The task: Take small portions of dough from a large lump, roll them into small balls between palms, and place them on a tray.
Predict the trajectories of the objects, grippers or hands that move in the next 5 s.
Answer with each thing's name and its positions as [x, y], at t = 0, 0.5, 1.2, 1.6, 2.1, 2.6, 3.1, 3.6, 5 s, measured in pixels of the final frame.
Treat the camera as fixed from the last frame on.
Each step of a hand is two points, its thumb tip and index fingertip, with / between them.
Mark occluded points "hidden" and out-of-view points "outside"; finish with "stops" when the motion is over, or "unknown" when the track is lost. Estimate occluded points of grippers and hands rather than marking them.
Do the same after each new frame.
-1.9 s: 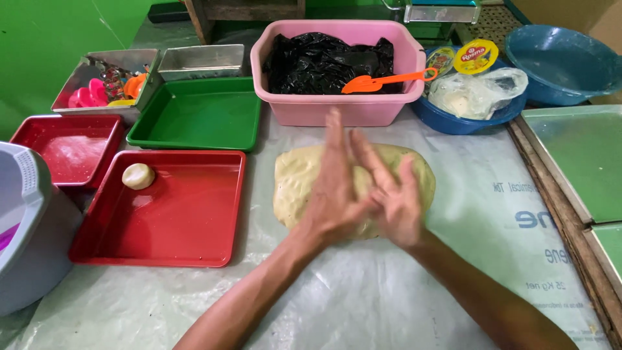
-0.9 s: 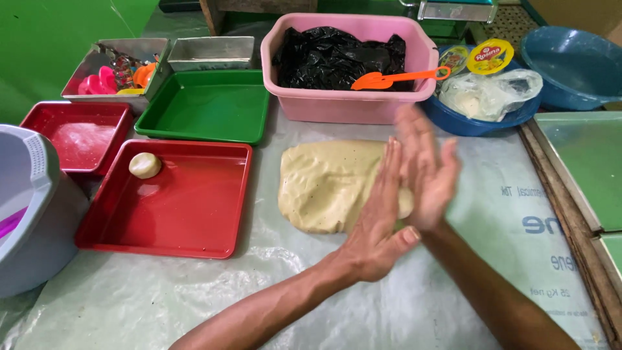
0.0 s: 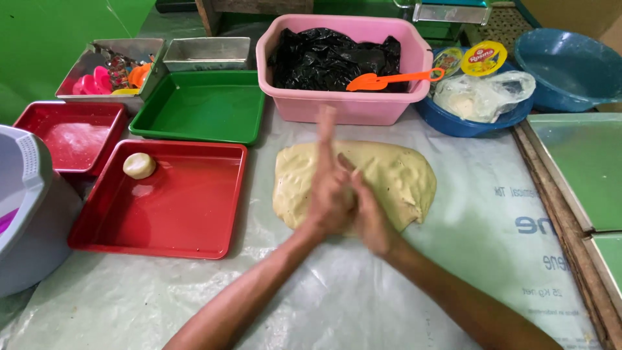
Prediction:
small dough ball: [374, 189] [401, 193] [404, 187] [337, 175] [355, 158] [359, 178] [358, 181] [361, 179] [354, 167]
left hand: [341, 178]/[328, 111] [420, 270]/[393, 150] [427, 255]/[395, 149] [316, 134]/[308, 96] [349, 136]/[349, 158] [360, 184]/[360, 182] [368, 178]/[356, 156] [367, 184]/[358, 155] [355, 160]/[351, 137]
right hand: [359, 169]/[336, 160] [439, 137]/[399, 105] [449, 137]/[403, 98] [350, 183]/[334, 147] [344, 173]/[356, 143] [341, 191]/[341, 152] [337, 192]/[337, 160] [340, 193]/[343, 163] [343, 188]/[347, 155]

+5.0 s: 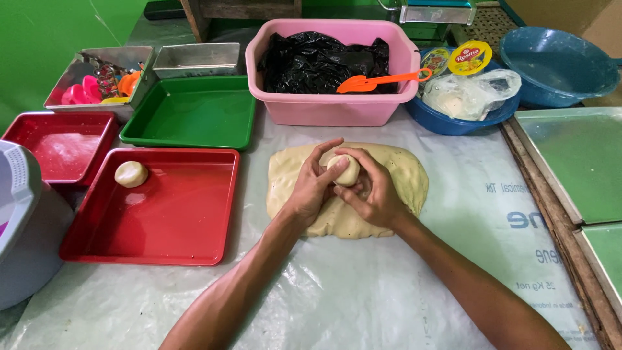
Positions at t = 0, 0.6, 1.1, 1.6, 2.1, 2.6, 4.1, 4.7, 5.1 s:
small dough ball: [343, 170] [346, 176] [349, 181] [342, 177] [352, 182] [345, 176] [336, 173] stops
left hand: [344, 163]/[340, 140] [355, 179]/[342, 140] [357, 186]/[338, 142] [354, 180]/[333, 142] [363, 195]/[341, 143] [346, 165]/[335, 143] [367, 189]/[356, 178] stops
right hand: [333, 191]/[335, 158] [330, 186]/[333, 160] [332, 189]/[331, 171] [337, 193]/[335, 168] [341, 185]/[338, 173] [332, 189]/[335, 164] [338, 178]/[327, 161] [340, 180]/[330, 164] [345, 176]/[328, 161]

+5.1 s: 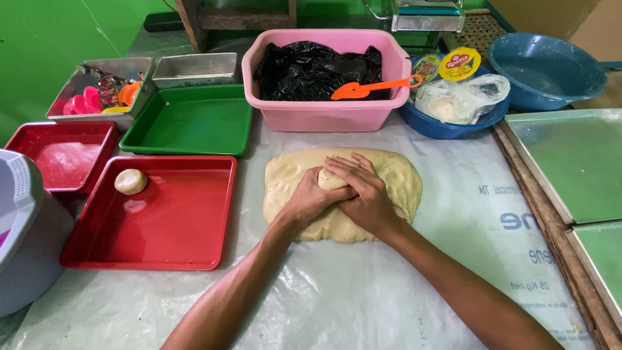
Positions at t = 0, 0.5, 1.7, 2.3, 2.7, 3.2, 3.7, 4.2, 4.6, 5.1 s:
small dough ball: [331, 179] [332, 177] [326, 174] [331, 171] [345, 175] [348, 181] [347, 182] [336, 174] [334, 176] [331, 179]
left hand: [362, 195]/[350, 182] [363, 195]/[353, 177] [356, 186]/[346, 175] [353, 178]/[338, 150] [356, 181]/[329, 141] [357, 190]/[334, 145] [349, 177]/[339, 152] [365, 189]/[348, 148] [363, 190]/[346, 167] [361, 189]/[349, 179]
right hand: [340, 178]/[323, 164] [332, 181]/[327, 156] [329, 199]/[329, 149] [327, 192]/[328, 157] [328, 185]/[338, 152] [332, 192]/[330, 177] [329, 194]/[327, 171] [340, 182]/[333, 160] [338, 180]/[326, 167] [326, 183]/[321, 169]

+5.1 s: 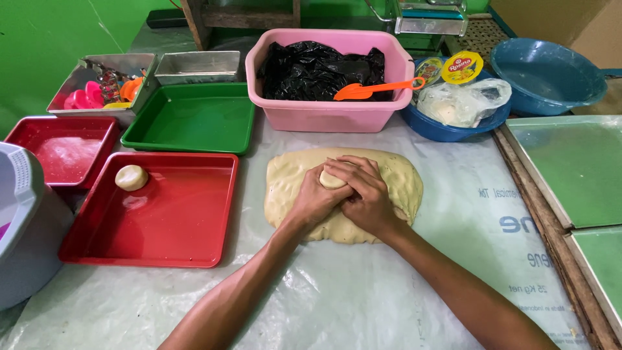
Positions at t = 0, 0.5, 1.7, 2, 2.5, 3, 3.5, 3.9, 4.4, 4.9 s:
small dough ball: [332, 179] [329, 172] [347, 183] [348, 184] [350, 183] [353, 184] [349, 177] [346, 174] [287, 116] [160, 179]
left hand: [362, 190]/[351, 179] [355, 182]/[341, 160] [358, 186]/[342, 147] [350, 174]/[338, 146] [356, 182]/[341, 147] [362, 200]/[343, 145] [359, 192]/[333, 145] [315, 163]/[321, 149] [311, 169]/[326, 165] [327, 181]/[329, 160]
right hand: [327, 182]/[323, 169] [331, 199]/[331, 148] [332, 188]/[332, 175] [333, 191]/[335, 176] [332, 190]/[336, 165] [331, 188]/[332, 174] [337, 182]/[330, 161] [335, 190]/[327, 164] [268, 153]/[250, 113] [139, 198]/[129, 176]

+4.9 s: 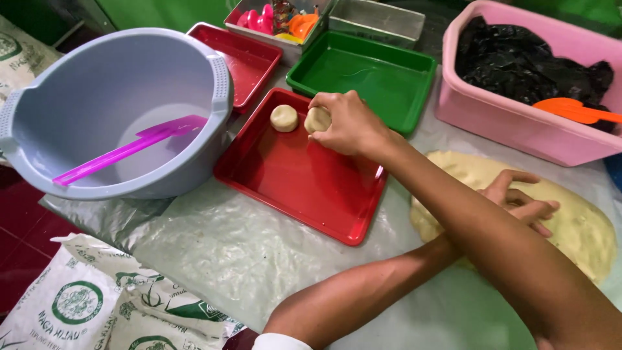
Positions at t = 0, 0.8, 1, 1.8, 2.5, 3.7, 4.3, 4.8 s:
left hand: [552, 210]/[536, 181] [559, 214]/[543, 184] [549, 213]/[539, 182] [608, 343]/outside outside outside outside/[621, 258] outside
right hand: [317, 137]/[314, 111] [317, 133]/[325, 112] [339, 129]/[343, 107] outside outside outside outside [619, 220]/[613, 222]

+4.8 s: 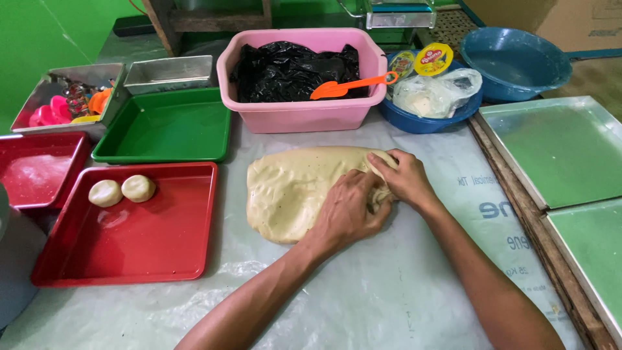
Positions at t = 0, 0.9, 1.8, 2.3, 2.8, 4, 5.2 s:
ragged piece of dough: [383, 165] [394, 183] [404, 184] [407, 192] [406, 193] [405, 193] [417, 174]
left hand: [390, 203]/[380, 189] [399, 190]/[382, 160] [377, 192]/[382, 163] [376, 202]/[398, 171] [380, 201]/[390, 180] [403, 207]/[390, 189] [393, 192]/[383, 197]
right hand: [371, 160]/[378, 162] [393, 168]/[379, 160] [411, 189]/[395, 170] [403, 206]/[407, 195] [416, 199]/[410, 204] [409, 196]/[406, 203] [405, 183]/[397, 170]

